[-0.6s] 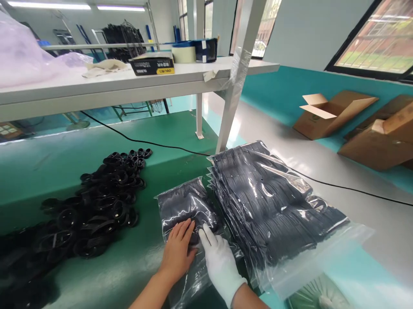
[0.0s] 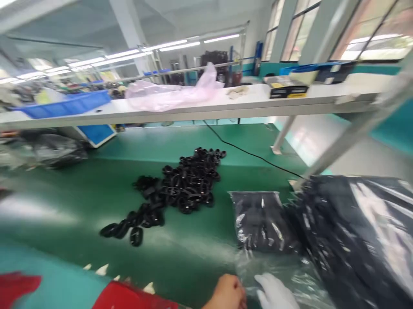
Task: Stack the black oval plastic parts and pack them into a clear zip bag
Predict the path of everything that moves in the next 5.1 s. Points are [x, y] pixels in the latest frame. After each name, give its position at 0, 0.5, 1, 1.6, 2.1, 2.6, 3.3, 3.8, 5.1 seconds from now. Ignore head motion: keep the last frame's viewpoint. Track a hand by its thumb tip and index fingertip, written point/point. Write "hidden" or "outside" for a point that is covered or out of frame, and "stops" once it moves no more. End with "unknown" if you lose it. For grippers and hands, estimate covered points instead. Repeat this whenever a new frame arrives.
stack of black oval parts: hidden hidden [153, 224] [168, 242] [166, 243] [159, 250] [161, 251] [167, 249] [173, 248]
black oval plastic part: hidden hidden hidden [144, 238] [131, 238] [131, 238] [131, 238] [131, 238] [148, 248]
left hand: [246, 291]/[244, 301] [131, 255]/[135, 256] [134, 229]/[145, 220] [156, 254]/[162, 242] [168, 261]/[173, 230] [157, 245]/[168, 241] [157, 242]/[168, 239] [143, 234]/[149, 228] [167, 262]/[172, 237]
right hand: [263, 290]/[253, 279] [172, 249]/[171, 247] [156, 229]/[157, 220] [195, 239]/[187, 228] [167, 245]/[167, 237] [147, 263]/[155, 246] [154, 255]/[159, 244] [161, 251]/[169, 240] [175, 249]/[175, 239]

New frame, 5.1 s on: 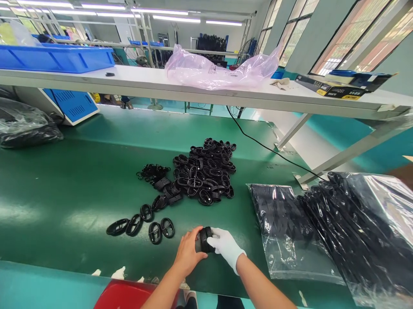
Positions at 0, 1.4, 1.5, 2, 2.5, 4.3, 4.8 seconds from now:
black oval plastic part: [168, 227] [168, 227] [168, 227] [171, 227] [186, 241] hidden hidden
black oval plastic part: [156, 233] [156, 233] [156, 233] [156, 233] [156, 233] [190, 245] [192, 240]
left hand: [203, 254]/[202, 228] [203, 255]/[201, 229] [204, 256]/[202, 229] [164, 231]/[174, 219] [181, 254]/[187, 226] [189, 260]/[191, 230] [197, 255]/[196, 225]
right hand: [209, 240]/[204, 230] [207, 230]/[206, 233] [204, 236]/[205, 232] [204, 243]/[206, 231] [203, 243]/[206, 229] [204, 239]/[207, 235] [204, 239]/[207, 232]

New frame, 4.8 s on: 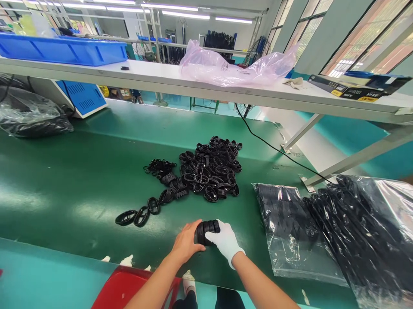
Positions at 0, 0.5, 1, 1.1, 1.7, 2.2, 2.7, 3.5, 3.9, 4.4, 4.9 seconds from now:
stack of black oval parts: [208, 232] [207, 231] [207, 234] [207, 233] [207, 233] [204, 234] [209, 224] [207, 226] [207, 221] [250, 227] outside
black oval plastic part: [142, 216] [142, 216] [156, 227] [173, 229] [185, 234] [193, 237] hidden hidden hidden hidden hidden
left hand: [202, 249]/[201, 220] [205, 250]/[202, 221] [156, 235]/[156, 237] [174, 239]/[173, 242] [183, 247]/[182, 222] [194, 253]/[195, 225] [202, 240]/[200, 217] [203, 242]/[201, 220] [199, 235]/[200, 218] [238, 238]/[243, 219] [327, 272]/[327, 251]
right hand: [209, 233]/[212, 228] [203, 235]/[213, 227] [204, 236]/[212, 228] [203, 236]/[213, 227] [203, 236]/[213, 227] [204, 236]/[214, 226] [208, 229]/[222, 212] [203, 232]/[223, 210] [203, 229]/[221, 209] [246, 233]/[266, 217] outside/[379, 307]

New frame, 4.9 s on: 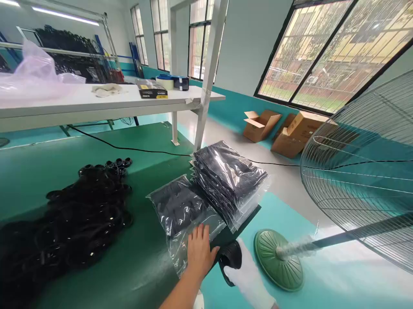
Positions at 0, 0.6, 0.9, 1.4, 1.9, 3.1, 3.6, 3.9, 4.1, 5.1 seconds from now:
clear zip bag of black parts: [184, 217] [185, 212] [186, 211] [184, 214] [186, 210] [180, 216] [185, 219] [188, 223] stops
stack of black oval parts: [230, 259] [242, 265] [237, 264] [230, 259] [208, 239] [200, 226] [200, 227] [202, 227] [203, 227] [208, 234]
left hand: [212, 244]/[208, 226] [196, 247]/[198, 240] [197, 247]/[199, 239] [194, 240]/[196, 242] [190, 230]/[193, 232] [196, 261]/[201, 263] [201, 285]/[197, 260] unknown
right hand: [230, 264]/[238, 239] [244, 269]/[246, 245] [238, 269]/[241, 245] [231, 261]/[227, 236] [207, 239]/[208, 224] [198, 232]/[211, 213] [197, 234]/[211, 214] [198, 235]/[212, 213] [198, 234]/[213, 213] [226, 246]/[219, 225]

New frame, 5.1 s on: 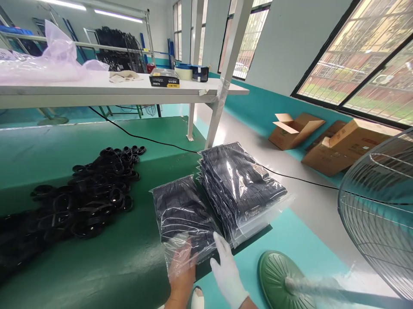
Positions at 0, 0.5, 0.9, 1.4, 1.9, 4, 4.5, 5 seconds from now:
clear zip bag of black parts: [184, 223] [184, 224] [184, 225] [185, 225] [183, 226] [157, 238] stops
left hand: [192, 253]/[192, 241] [189, 256]/[191, 241] [196, 252]/[193, 238] [195, 250]/[193, 238] [193, 252]/[190, 239] outside outside outside
right hand: [218, 259]/[215, 234] [218, 260]/[217, 238] [218, 261]/[217, 239] [212, 261]/[209, 243] [213, 258]/[210, 234] outside/[65, 306] unknown

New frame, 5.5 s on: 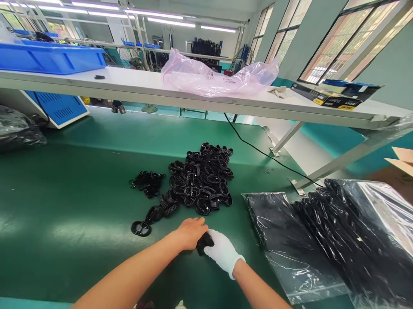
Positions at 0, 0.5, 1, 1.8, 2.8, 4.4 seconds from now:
black oval plastic part: [169, 256] [169, 256] [169, 256] [169, 256] [193, 245] hidden
black oval plastic part: [141, 228] [141, 228] [141, 228] [141, 228] [141, 228] [142, 237]
left hand: [193, 239]/[205, 232] [196, 258]/[197, 226] [197, 262]/[199, 231] [204, 257]/[205, 228] [196, 261]/[196, 230] [148, 240]/[139, 231]
right hand: [208, 249]/[204, 231] [206, 246]/[202, 240] [204, 245]/[203, 232] [208, 242]/[209, 229] [205, 245]/[207, 232] unknown

